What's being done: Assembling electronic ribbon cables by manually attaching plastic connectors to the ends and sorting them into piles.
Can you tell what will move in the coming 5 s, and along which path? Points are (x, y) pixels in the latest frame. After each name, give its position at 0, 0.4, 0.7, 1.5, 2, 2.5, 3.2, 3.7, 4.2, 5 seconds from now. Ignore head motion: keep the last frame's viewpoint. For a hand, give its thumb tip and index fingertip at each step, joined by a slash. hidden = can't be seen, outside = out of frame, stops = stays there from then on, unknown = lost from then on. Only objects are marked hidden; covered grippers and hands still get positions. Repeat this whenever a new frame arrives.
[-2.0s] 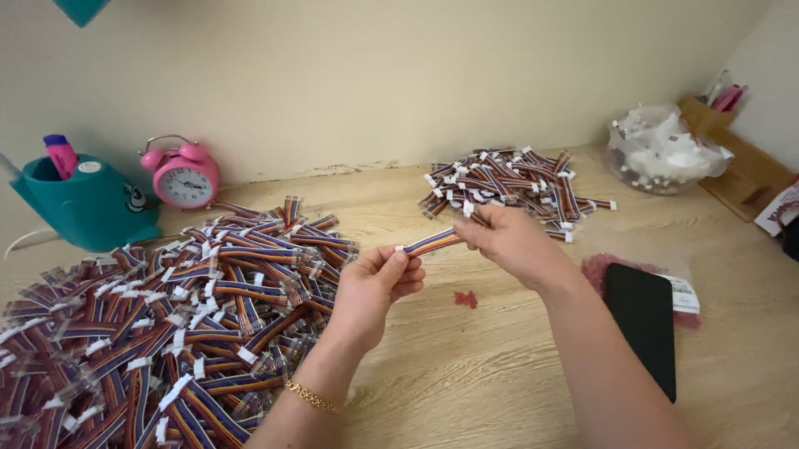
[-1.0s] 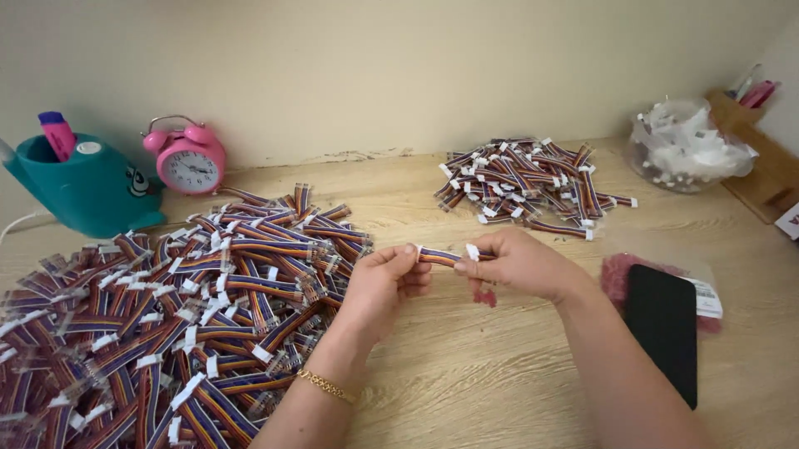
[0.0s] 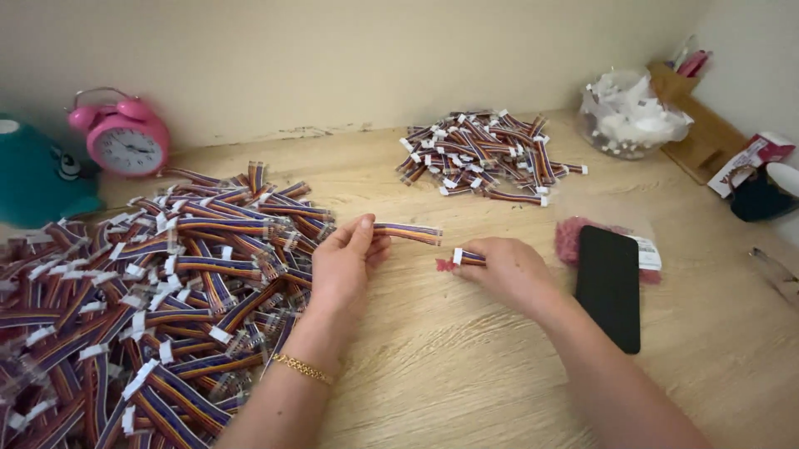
striped ribbon cable with white connector: (472, 258) (465, 259) (467, 252) (452, 216) (429, 227) (440, 237) (443, 233) (433, 238) (434, 242) (442, 235)
left hand: (369, 221)/(372, 216) (372, 221)/(375, 218) (376, 223)/(379, 219) (393, 230)/(391, 219) (397, 233)/(400, 230) (403, 234)/(405, 243) (406, 228)/(412, 235) (388, 219)/(388, 221) (391, 218)/(391, 224) (401, 229)/(401, 222)
right hand: (458, 273)/(461, 263) (448, 270)/(452, 263) (453, 261)/(456, 259) (427, 235)/(422, 223) (406, 236)/(406, 218) (415, 250)/(407, 227) (421, 244)/(413, 221) (406, 244)/(409, 224) (408, 248)/(404, 225) (412, 243)/(410, 221)

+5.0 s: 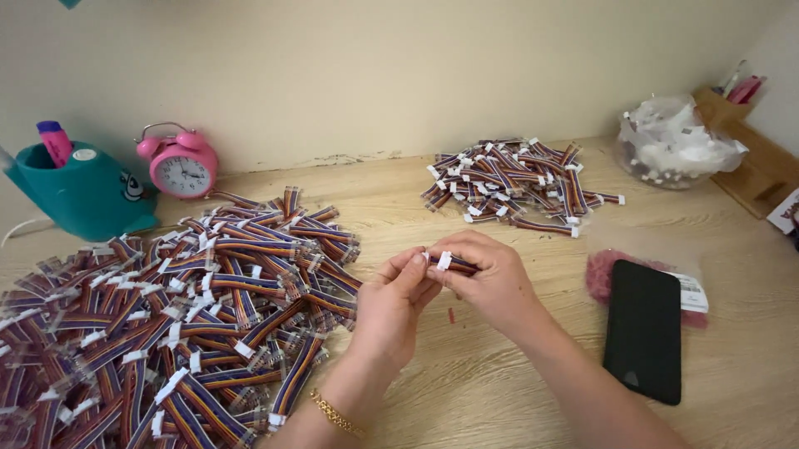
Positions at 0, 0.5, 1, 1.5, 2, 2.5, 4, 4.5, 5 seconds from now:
striped ribbon cable with white connector: (434, 259) (425, 251) (439, 253) (439, 256) (438, 255) (446, 254) (315, 275) stops
striped ribbon cable with white connector: (461, 266) (455, 252) (447, 265) (440, 265) (436, 266) (434, 270) (445, 305) (454, 277) (492, 255)
small red plastic clip: (451, 316) (451, 316) (451, 316) (451, 316) (451, 316) (451, 316) hidden hidden (457, 296)
left hand: (421, 257)/(422, 250) (403, 247)/(406, 238) (413, 252)/(418, 245) (423, 259)/(427, 254) (416, 258)/(420, 251) (407, 256)/(413, 245) (422, 292)/(438, 274) (432, 296)/(435, 274) (454, 302)/(458, 306)
right hand: (430, 272)/(429, 250) (445, 257)/(434, 252) (442, 261)/(444, 277) (443, 265)/(454, 285) (439, 265)/(453, 285) (443, 267)/(444, 279) (449, 317)/(447, 303) (453, 290)/(453, 281) (540, 222)/(545, 232)

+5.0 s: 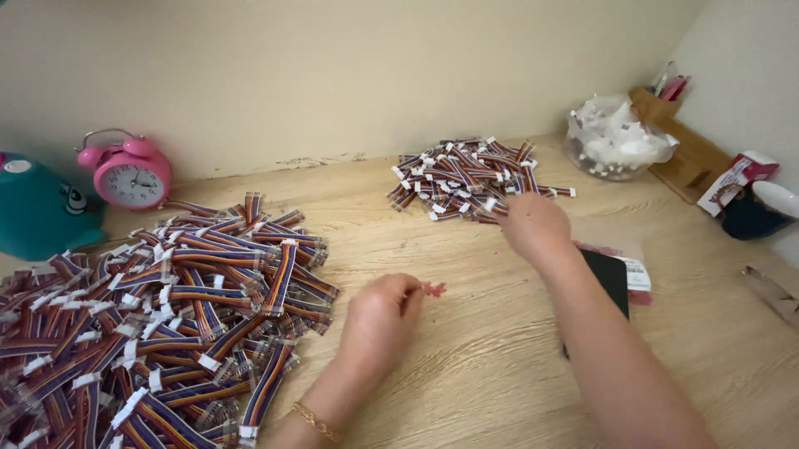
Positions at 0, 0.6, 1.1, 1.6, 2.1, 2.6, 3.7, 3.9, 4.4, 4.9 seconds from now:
striped ribbon cable with white connector: (456, 248) (491, 225) (463, 227) (461, 205) (455, 256) (423, 316) (442, 243) (438, 253) (435, 277) (439, 268)
striped ribbon cable with white connector: (497, 218) (463, 229) (434, 238) (413, 241) (387, 236) (403, 242) (404, 257) (409, 258) (408, 277) (410, 266)
left hand: (421, 294)/(426, 299) (434, 296)/(432, 291) (433, 280)/(423, 267) (393, 267)/(393, 252) (359, 255)/(357, 247) (366, 260)/(365, 250) (396, 261)/(400, 253) (396, 263)/(398, 259) (399, 274)/(403, 269) (399, 265)/(403, 262)
right hand: (498, 213)/(504, 223) (513, 234)/(503, 240) (441, 245)/(441, 242) (429, 208)/(437, 218) (433, 277)/(434, 274) (426, 325)/(426, 308) (408, 256)/(409, 250) (409, 269)/(409, 250) (407, 288)/(397, 264) (416, 281)/(410, 271)

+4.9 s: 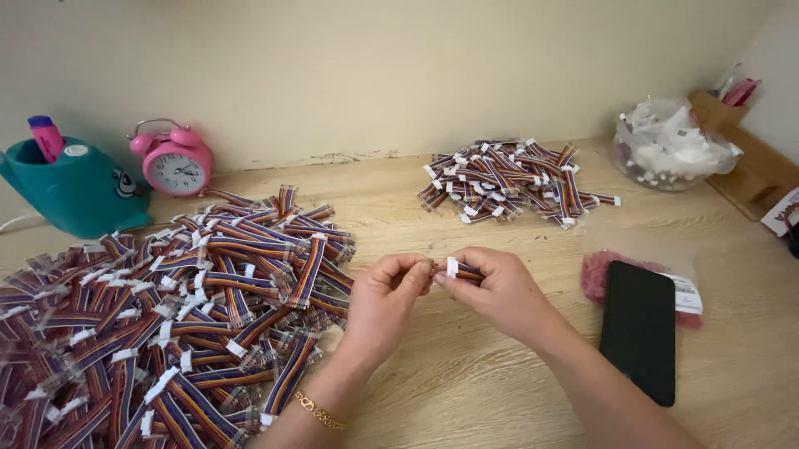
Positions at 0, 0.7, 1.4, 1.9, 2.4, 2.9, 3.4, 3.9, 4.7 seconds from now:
striped ribbon cable with white connector: (468, 272) (464, 278) (469, 271) (468, 278) (471, 277) (468, 282) (456, 274) (451, 280) (438, 278)
striped ribbon cable with white connector: (438, 268) (452, 292) (445, 282) (444, 278) (445, 275) (440, 274) (434, 268) (441, 274) (433, 271)
left hand: (427, 266)/(432, 263) (435, 269)/(438, 281) (437, 268)/(441, 273) (432, 278)/(424, 258) (430, 276)/(419, 262) (432, 279)/(424, 267) (420, 270)/(422, 253) (435, 279)/(437, 265) (420, 275)/(420, 258)
right hand: (444, 284)/(438, 273) (459, 275)/(440, 263) (444, 283)/(440, 254) (450, 292)/(443, 274) (446, 289)/(440, 272) (444, 288)/(436, 269) (456, 274)/(461, 293) (449, 276)/(471, 299) (440, 278)/(444, 294)

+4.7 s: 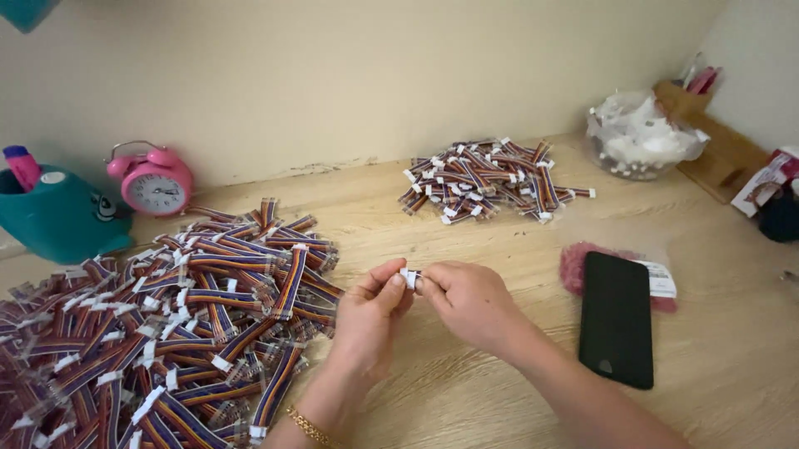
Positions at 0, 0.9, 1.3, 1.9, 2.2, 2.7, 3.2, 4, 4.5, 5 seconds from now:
striped ribbon cable with white connector: (418, 281) (452, 215) (462, 175) (464, 165) (459, 164) (449, 173) (455, 186) (468, 285) (461, 287) (474, 264)
striped ribbon cable with white connector: (416, 273) (418, 250) (392, 251) (151, 244) (160, 256) (177, 310) stops
striped ribbon cable with white connector: hidden hidden hidden hidden hidden hidden hidden (395, 244) (401, 248) (420, 259)
left hand: (402, 279)/(402, 262) (375, 255)/(372, 239) (350, 244)/(343, 218) (91, 218)/(89, 201) (112, 239)/(110, 219) (127, 258)/(120, 225) (393, 270)/(390, 250) (371, 264)/(371, 260) (379, 266)/(377, 261) (391, 271)/(393, 268)
right hand: (420, 280)/(426, 295) (456, 220)/(441, 234) (468, 184)/(460, 182) (449, 168)/(465, 161) (452, 170)/(466, 175) (440, 185)/(455, 178) (453, 198)/(452, 186) (457, 297)/(455, 289) (465, 295)/(457, 289) (445, 284)/(441, 268)

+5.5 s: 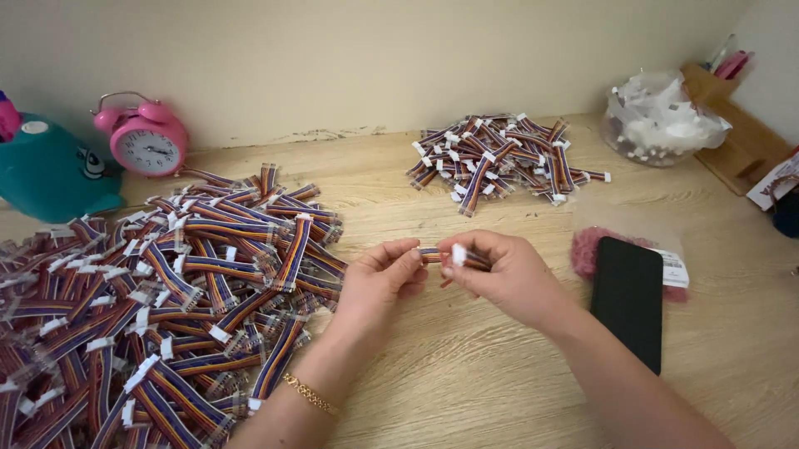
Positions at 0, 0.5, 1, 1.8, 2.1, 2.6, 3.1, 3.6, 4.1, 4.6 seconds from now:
striped ribbon cable with white connector: (473, 259) (472, 258) (468, 268) (466, 262) (471, 264) (468, 268) (468, 268) (460, 265) (446, 273) (458, 257)
left hand: (419, 253)/(418, 246) (435, 259)/(431, 251) (438, 269)/(432, 258) (430, 271)/(415, 245) (431, 272)/(418, 246) (427, 271)/(417, 245) (431, 274)/(422, 250) (423, 262)/(424, 246) (428, 269)/(433, 258) (417, 255)/(423, 243)
right hand: (447, 277)/(440, 248) (448, 271)/(441, 249) (450, 281)/(444, 262) (442, 276)/(435, 258) (445, 281)/(438, 261) (443, 280)/(434, 265) (443, 282)/(435, 266) (458, 264)/(455, 269) (450, 267)/(457, 279) (460, 252)/(460, 269)

